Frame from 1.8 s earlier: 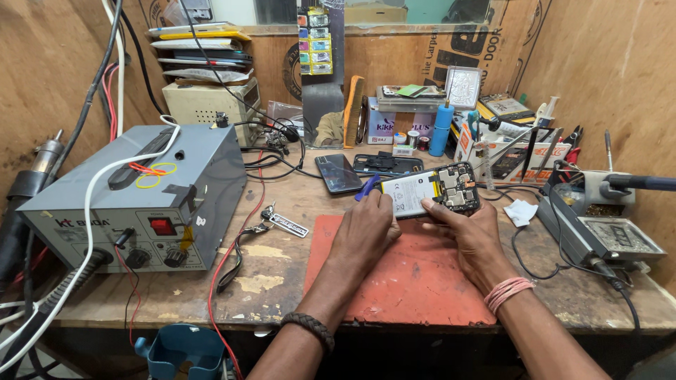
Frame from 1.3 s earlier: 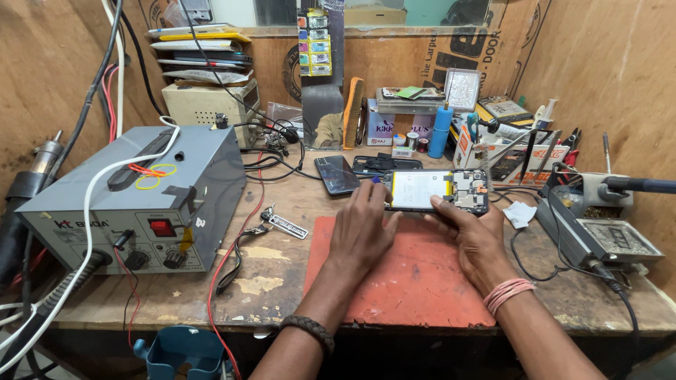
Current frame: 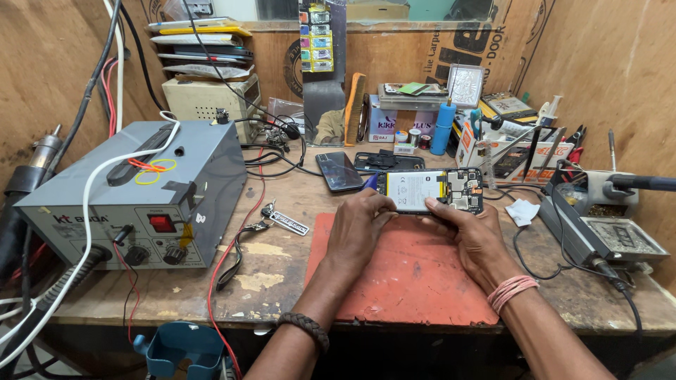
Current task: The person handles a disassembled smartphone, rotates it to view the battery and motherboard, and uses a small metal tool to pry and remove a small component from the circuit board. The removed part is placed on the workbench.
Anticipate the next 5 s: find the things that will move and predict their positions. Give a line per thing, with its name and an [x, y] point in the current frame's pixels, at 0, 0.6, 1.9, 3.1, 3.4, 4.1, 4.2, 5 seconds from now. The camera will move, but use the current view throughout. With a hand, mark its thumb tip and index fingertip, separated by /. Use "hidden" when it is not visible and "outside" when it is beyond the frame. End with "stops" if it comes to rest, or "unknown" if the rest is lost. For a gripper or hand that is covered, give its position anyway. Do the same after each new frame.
disassembled smartphone with exposed battery: [428, 191] [431, 188] [429, 190] [434, 184] [412, 197] stops
left hand: [395, 214]/[392, 206] [396, 209]/[382, 194] [389, 209]/[386, 208] [375, 183]/[366, 183] [363, 186]/[365, 175] [370, 189]/[379, 192] [371, 188]/[379, 191] [365, 182]/[377, 187]
right hand: [432, 204]/[431, 194] [435, 200]/[437, 189] [429, 203]/[431, 196] [439, 195]/[441, 185] [422, 206]/[418, 199] [416, 210]/[415, 205] [416, 210]/[413, 206] [411, 212]/[408, 207]

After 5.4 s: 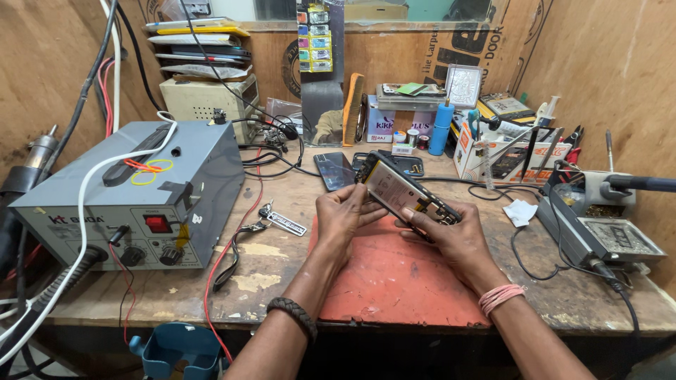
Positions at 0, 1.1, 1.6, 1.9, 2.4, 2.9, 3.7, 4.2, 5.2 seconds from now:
disassembled smartphone with exposed battery: [408, 195] [403, 194] [398, 195] [392, 199] [404, 192] [405, 194] [404, 196] [402, 196] [424, 183]
left hand: [363, 183]/[375, 189] [367, 188]/[370, 188] [356, 183]/[364, 192] [355, 181]/[363, 198] [356, 183]/[365, 186] [360, 179]/[372, 180] [358, 180]/[370, 184] [353, 177]/[366, 185] [390, 202]/[384, 190]
right hand: [410, 213]/[408, 208] [407, 216]/[408, 212] [400, 219]/[399, 214] [395, 225]/[394, 211] [406, 211]/[402, 205] [408, 211]/[406, 207] [405, 212]/[403, 210] [404, 214]/[401, 208] [420, 204]/[408, 202]

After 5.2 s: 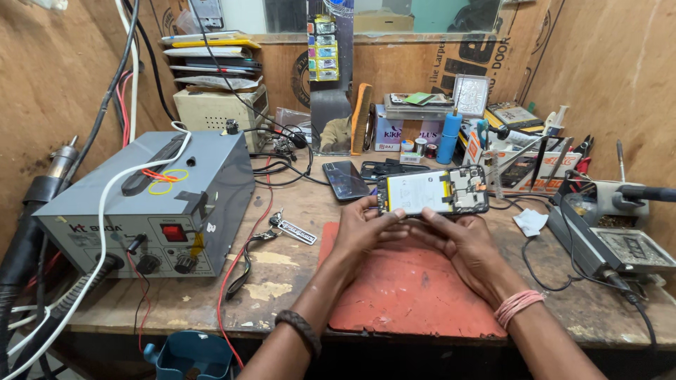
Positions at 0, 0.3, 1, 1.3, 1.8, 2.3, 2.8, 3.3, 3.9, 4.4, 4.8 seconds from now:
disassembled smartphone with exposed battery: [433, 192] [437, 191] [434, 193] [431, 196] [428, 197] [431, 195] [433, 194] [433, 195] [428, 196] [437, 207] [438, 204]
left hand: [400, 210]/[393, 199] [402, 218]/[388, 198] [398, 217]/[392, 217] [398, 225]/[391, 221] [406, 239]/[389, 218] [403, 225]/[392, 215] [401, 218]/[393, 219] [410, 222]/[397, 216] [407, 228]/[396, 220] [414, 229]/[406, 224] [411, 224]/[406, 215]
right hand: [430, 213]/[417, 211] [434, 210]/[421, 212] [432, 213]/[418, 214] [430, 216]/[418, 218] [428, 218]/[416, 224] [431, 214]/[421, 225] [431, 215]/[420, 223] [436, 212]/[426, 216] [431, 213]/[420, 218] [461, 196]/[434, 199] [468, 190]/[437, 194]

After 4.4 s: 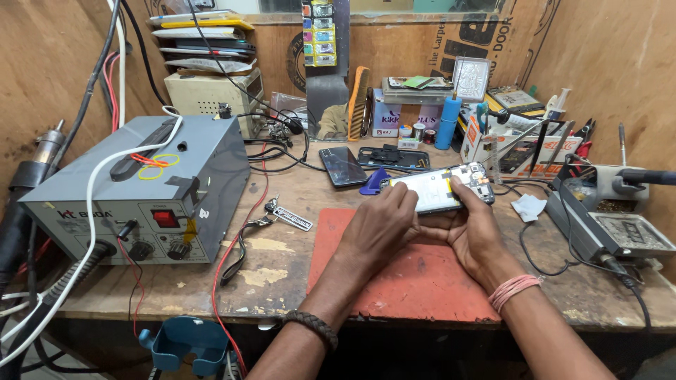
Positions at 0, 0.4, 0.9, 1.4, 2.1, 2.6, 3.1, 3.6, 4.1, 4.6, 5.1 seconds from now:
disassembled smartphone with exposed battery: [435, 190] [436, 187] [429, 187] [433, 190] [426, 186] [429, 189] [424, 187] [427, 189] [427, 187] [422, 188] [433, 192]
left hand: [412, 213]/[403, 208] [409, 208]/[404, 199] [409, 208]/[398, 204] [408, 208]/[402, 206] [414, 212]/[403, 203] [418, 215]/[406, 206] [416, 207]/[408, 204] [415, 209]/[413, 210] [423, 206]/[418, 199] [421, 210]/[415, 205] [427, 216]/[420, 190]
right hand: [459, 178]/[432, 182] [467, 172]/[435, 177] [460, 172]/[427, 177] [466, 171]/[432, 179] [456, 175]/[427, 190] [459, 174]/[434, 184] [447, 177]/[426, 185] [451, 177]/[431, 187] [450, 177]/[429, 187] [442, 180]/[426, 192] [460, 175]/[435, 188]

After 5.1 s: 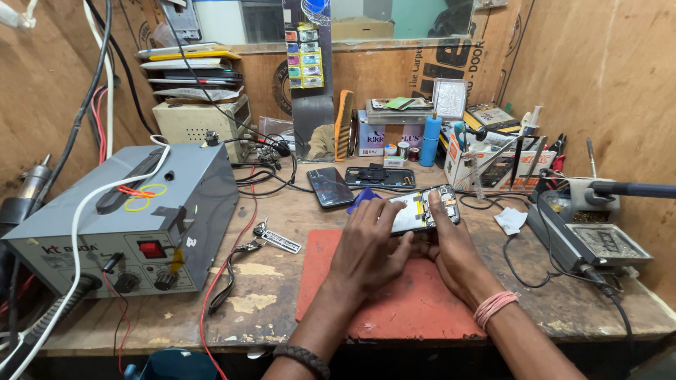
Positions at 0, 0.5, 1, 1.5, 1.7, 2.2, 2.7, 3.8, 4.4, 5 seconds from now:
disassembled smartphone with exposed battery: [414, 212] [420, 214] [407, 200] [400, 196] [396, 197] [399, 197] [403, 200] [402, 199] [383, 192] [382, 192]
left hand: [409, 237]/[400, 212] [396, 237]/[390, 236] [413, 229]/[402, 227] [415, 235]/[405, 239] [411, 236]/[404, 239] [413, 235]/[403, 239] [410, 228]/[405, 228] [407, 214]/[399, 196] [390, 210]/[386, 211] [392, 211]/[391, 216]
right hand: [438, 195]/[416, 208] [456, 190]/[425, 202] [426, 185]/[393, 206] [423, 180]/[382, 206] [416, 183]/[380, 210] [419, 180]/[379, 212] [424, 184]/[388, 196] [420, 184]/[386, 209] [402, 193]/[387, 202] [398, 201]/[397, 226]

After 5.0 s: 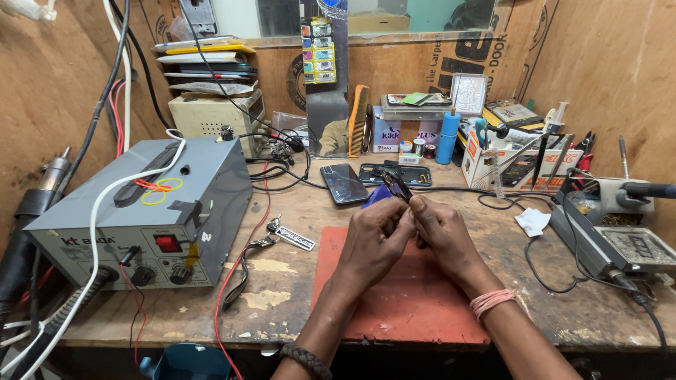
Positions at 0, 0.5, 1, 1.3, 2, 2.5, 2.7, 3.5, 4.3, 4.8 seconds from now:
disassembled smartphone with exposed battery: [400, 192] [400, 192] [411, 215] [412, 219] [397, 208] [422, 212] [418, 216] [400, 209] [405, 210] [406, 209]
left hand: [411, 212]/[409, 217] [412, 201]/[406, 216] [402, 195]/[404, 206] [402, 198]/[400, 211] [398, 196]/[395, 210] [383, 179]/[382, 190] [406, 201]/[400, 187] [385, 198]/[378, 183] [395, 201]/[385, 181] [395, 200]/[385, 181]
right hand: [416, 201]/[415, 227] [419, 188]/[414, 225] [404, 183]/[398, 220] [389, 176]/[389, 214] [386, 174]/[397, 216] [448, 164]/[404, 191] [436, 187]/[407, 195] [412, 194]/[395, 195] [420, 189]/[406, 194] [420, 192]/[406, 195]

